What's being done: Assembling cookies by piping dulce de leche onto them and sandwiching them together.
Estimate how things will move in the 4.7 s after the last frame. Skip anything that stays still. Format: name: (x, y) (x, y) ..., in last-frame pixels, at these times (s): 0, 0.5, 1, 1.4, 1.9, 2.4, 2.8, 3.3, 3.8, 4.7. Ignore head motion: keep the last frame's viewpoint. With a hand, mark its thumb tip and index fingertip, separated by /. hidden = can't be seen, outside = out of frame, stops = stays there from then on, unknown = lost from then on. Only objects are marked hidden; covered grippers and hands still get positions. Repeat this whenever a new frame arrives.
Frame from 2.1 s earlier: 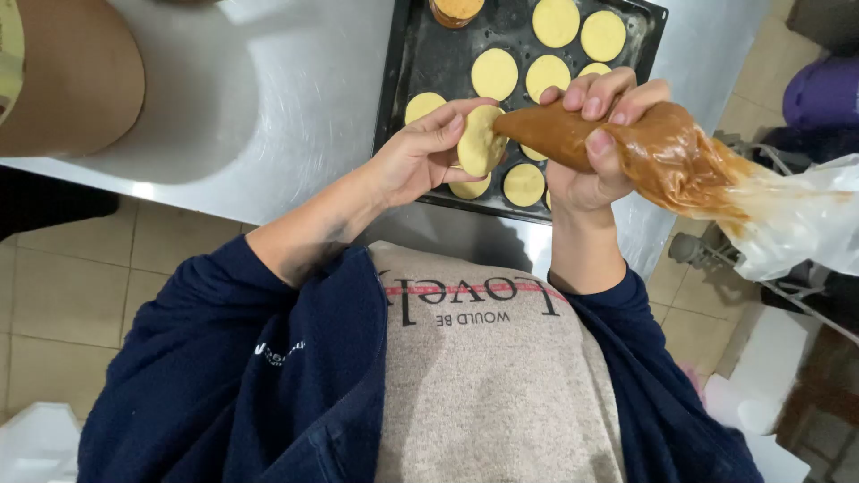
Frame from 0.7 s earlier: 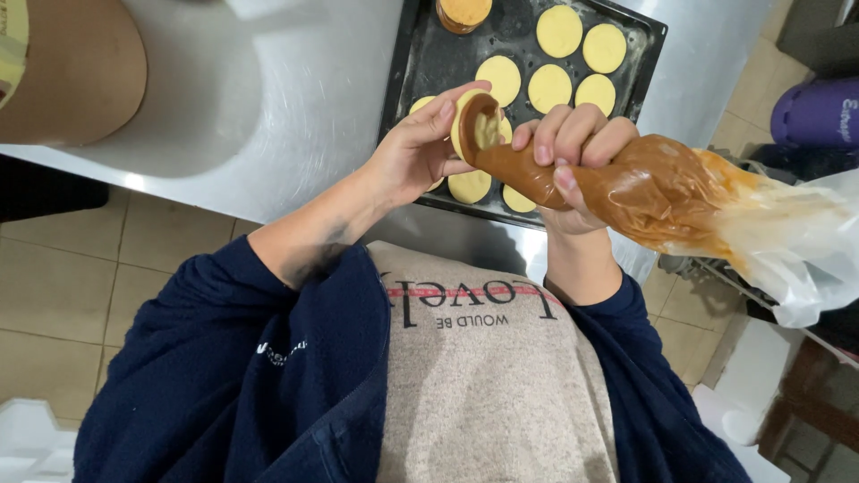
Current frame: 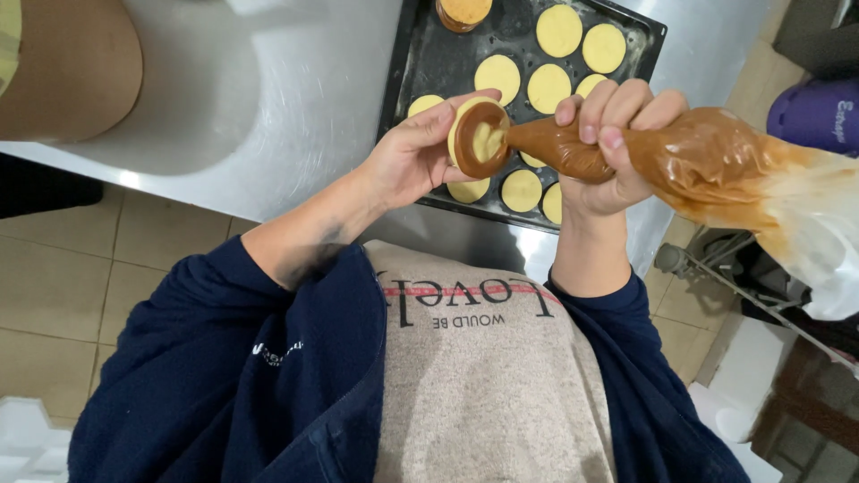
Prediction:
piping bag of dulce de leche: (691, 164) (682, 176) (696, 143) (663, 172) (676, 160) (704, 133) (672, 166) (695, 161) (671, 144) (744, 215)
round yellow cookie: (478, 137) (476, 132) (480, 146) (474, 136) (477, 142) (481, 151) (482, 145) (475, 136) (481, 149) (447, 71)
left hand: (447, 107)/(494, 97) (443, 102)/(493, 90) (456, 114)/(501, 110) (446, 108)/(491, 98) (449, 112)/(495, 107) (457, 119)/(501, 111) (459, 117)/(498, 107) (444, 103)/(494, 96) (457, 119)/(497, 110) (410, 24)/(443, 45)
right hand: (607, 131)/(638, 136) (590, 143)/(624, 147) (598, 110)/(635, 111) (557, 149)/(594, 151) (567, 116)/(607, 127) (604, 111)/(646, 100) (655, 156)/(605, 144) (620, 146)/(625, 137) (632, 150)/(600, 137) (666, 182)/(691, 197)

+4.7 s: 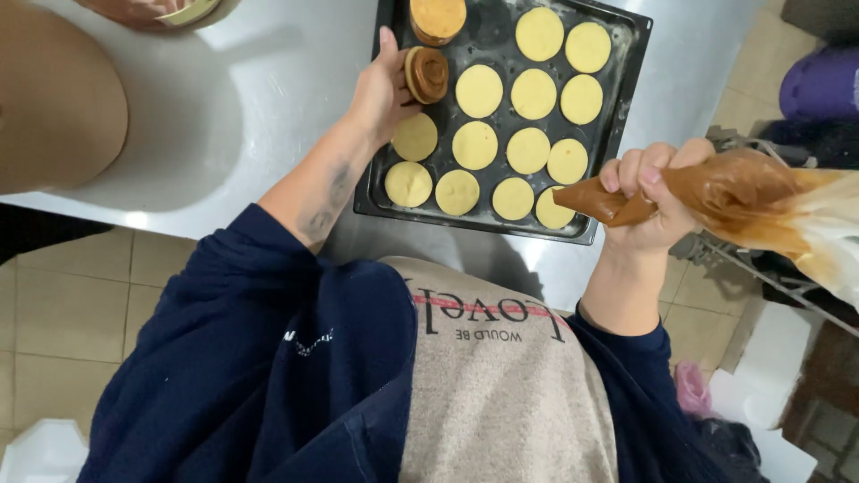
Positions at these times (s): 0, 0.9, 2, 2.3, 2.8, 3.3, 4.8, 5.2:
piping bag of dulce de leche: (725, 199) (705, 185) (667, 149) (668, 160) (677, 168) (694, 170) (666, 191) (684, 188)
round yellow cookie: (415, 137) (425, 131) (466, 153) (462, 153) (466, 158) (461, 161) (451, 157) (444, 149)
left hand: (385, 31)/(422, 49) (423, 150)/(401, 122) (432, 113)/(483, 110) (448, 127)/(484, 107) (458, 136)/(489, 115) (452, 138)/(490, 116) (450, 139)/(478, 107) (437, 127)/(474, 96)
right hand: (646, 170)/(672, 184) (647, 155)/(625, 143) (632, 124)/(581, 130) (603, 120)/(575, 136) (605, 122)/(584, 143) (624, 121)/(600, 145) (554, 164)/(557, 183) (583, 146)/(580, 158)

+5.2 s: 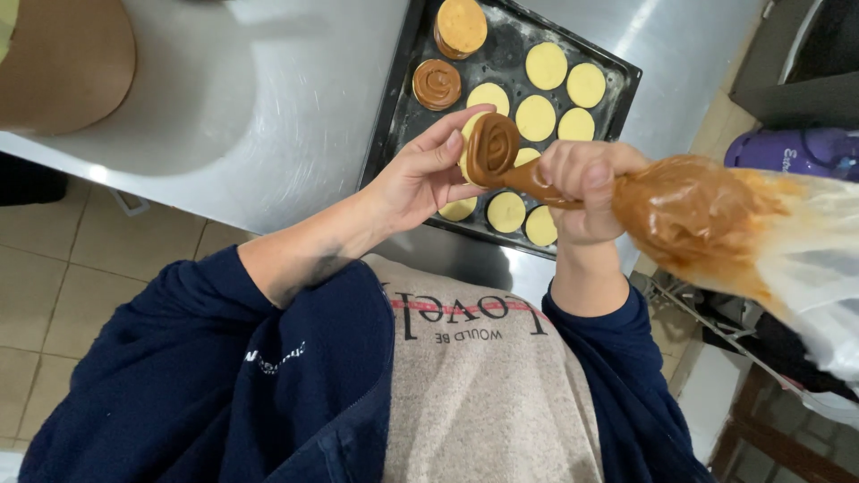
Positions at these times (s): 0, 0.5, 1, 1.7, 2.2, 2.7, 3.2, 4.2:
piping bag of dulce de leche: (685, 215) (710, 186) (668, 209) (674, 194) (653, 187) (697, 155) (707, 192) (577, 133)
round yellow cookie: (487, 149) (495, 171) (488, 159) (486, 160) (486, 158) (471, 136) (428, 136) (420, 129)
left hand: (454, 133)/(490, 109) (467, 155)/(499, 133) (460, 146)/(486, 123) (458, 147)/(486, 120) (468, 156)/(485, 117) (439, 124)/(465, 97) (405, 117)/(426, 119) (486, 163)/(475, 39)
right hand: (597, 167)/(590, 178) (614, 124)/(613, 147) (561, 169)/(566, 190) (582, 142)/(582, 159) (554, 143)/(565, 164) (604, 120)/(607, 151) (647, 146)/(636, 173) (483, 148)/(506, 115)

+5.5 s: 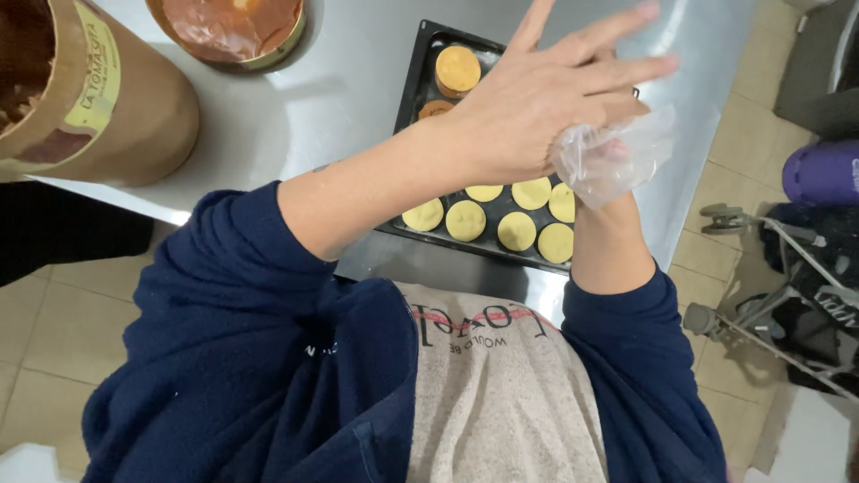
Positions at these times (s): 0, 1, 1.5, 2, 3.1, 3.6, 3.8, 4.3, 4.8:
piping bag of dulce de leche: (604, 150) (501, 92) (484, 95) (510, 103) (490, 99) (476, 88) (475, 78) (502, 91) (520, 100)
left hand: (615, 154)/(623, 115) (626, 214)/(590, 198) (614, 212)/(575, 198) (673, 238)/(639, 221) (630, 243)/(603, 232) (606, 214)/(586, 215) (605, 214)/(584, 213) (663, 119)/(619, 113) (648, 240)/(624, 234)
right hand: (573, 90)/(578, 25) (520, 70)/(524, 79) (496, 73)/(496, 84) (544, 68)/(548, 65) (519, 75)/(481, 53) (498, 60)/(467, 44) (491, 55)/(463, 35) (516, 51)/(559, 5) (551, 49)/(559, 48)

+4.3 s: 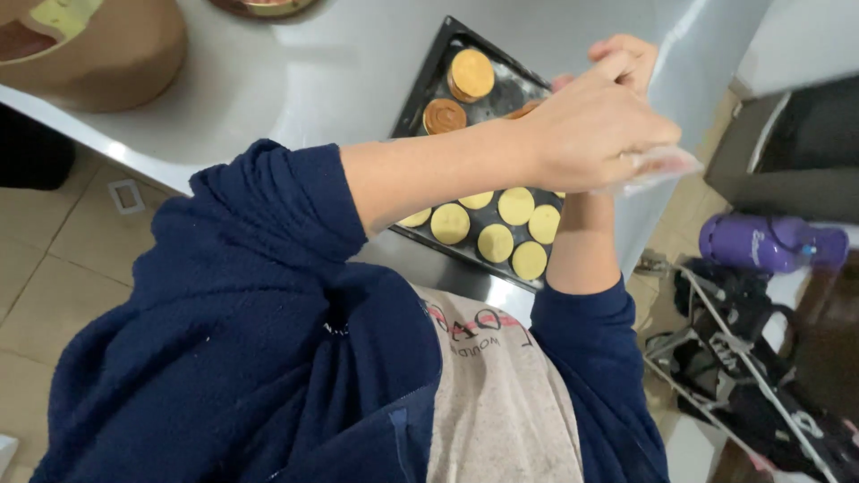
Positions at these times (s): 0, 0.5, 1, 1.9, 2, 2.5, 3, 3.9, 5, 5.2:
piping bag of dulce de leche: (530, 110) (542, 122) (537, 111) (614, 200) (642, 214) (579, 220) (565, 214) (569, 208) (551, 227) (557, 227)
round yellow cookie: (415, 216) (415, 216) (415, 216) (415, 216) (447, 185) (476, 177) (546, 128) (516, 135) (473, 131) (474, 132)
left hand: (676, 166)/(632, 153) (639, 269)/(618, 261) (626, 290)/(593, 279) (418, 221)/(404, 199) (415, 223)/(400, 197) (426, 225)/(420, 196) (459, 188)/(465, 183) (460, 168)/(495, 179) (440, 150)/(479, 154) (443, 149)/(477, 148)
right hand: (550, 77)/(593, 45) (576, 83)/(578, 83) (572, 76)/(552, 86) (681, 193)/(635, 193) (715, 212)/(667, 190) (618, 205)/(587, 203) (613, 203)/(571, 210) (615, 201)/(572, 212) (573, 216)/(545, 227) (580, 208)/(551, 221)

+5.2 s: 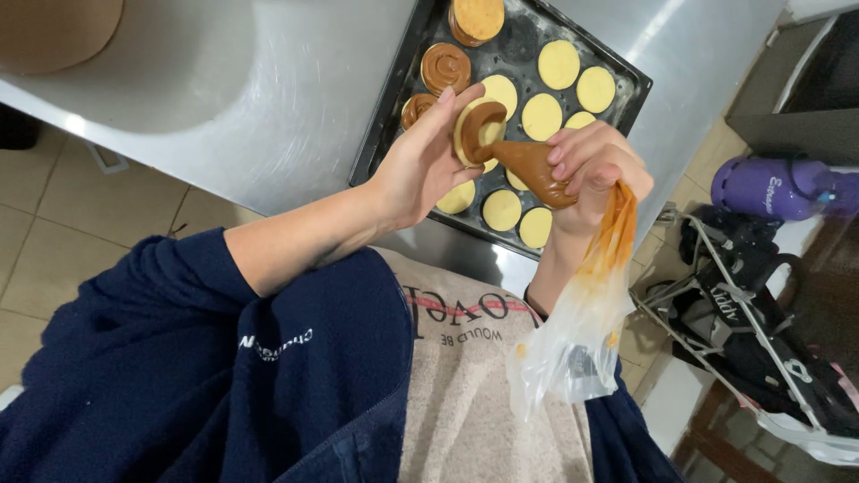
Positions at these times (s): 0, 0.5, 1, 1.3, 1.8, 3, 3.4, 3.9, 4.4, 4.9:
piping bag of dulce de leche: (577, 195) (587, 179) (576, 191) (600, 182) (599, 175) (591, 188) (605, 189) (583, 193) (587, 199) (675, 203)
round yellow cookie: (479, 133) (483, 141) (482, 140) (486, 143) (489, 150) (486, 139) (487, 149) (489, 143) (490, 147) (418, 161)
left hand: (444, 92)/(486, 88) (454, 98)/(498, 100) (454, 98)/(495, 89) (452, 94)/(502, 98) (460, 105)/(506, 107) (447, 84)/(502, 94) (456, 97)/(506, 113) (459, 100)/(502, 96) (458, 98)/(506, 109) (399, 112)/(428, 130)
right hand: (609, 176)/(570, 183) (628, 168)/(588, 175) (602, 175)/(566, 177) (641, 162)/(601, 170) (653, 163)/(603, 174) (630, 171)/(589, 176) (671, 184)/(605, 188) (607, 176)/(577, 182) (628, 188)/(578, 199) (777, 190)/(681, 201)

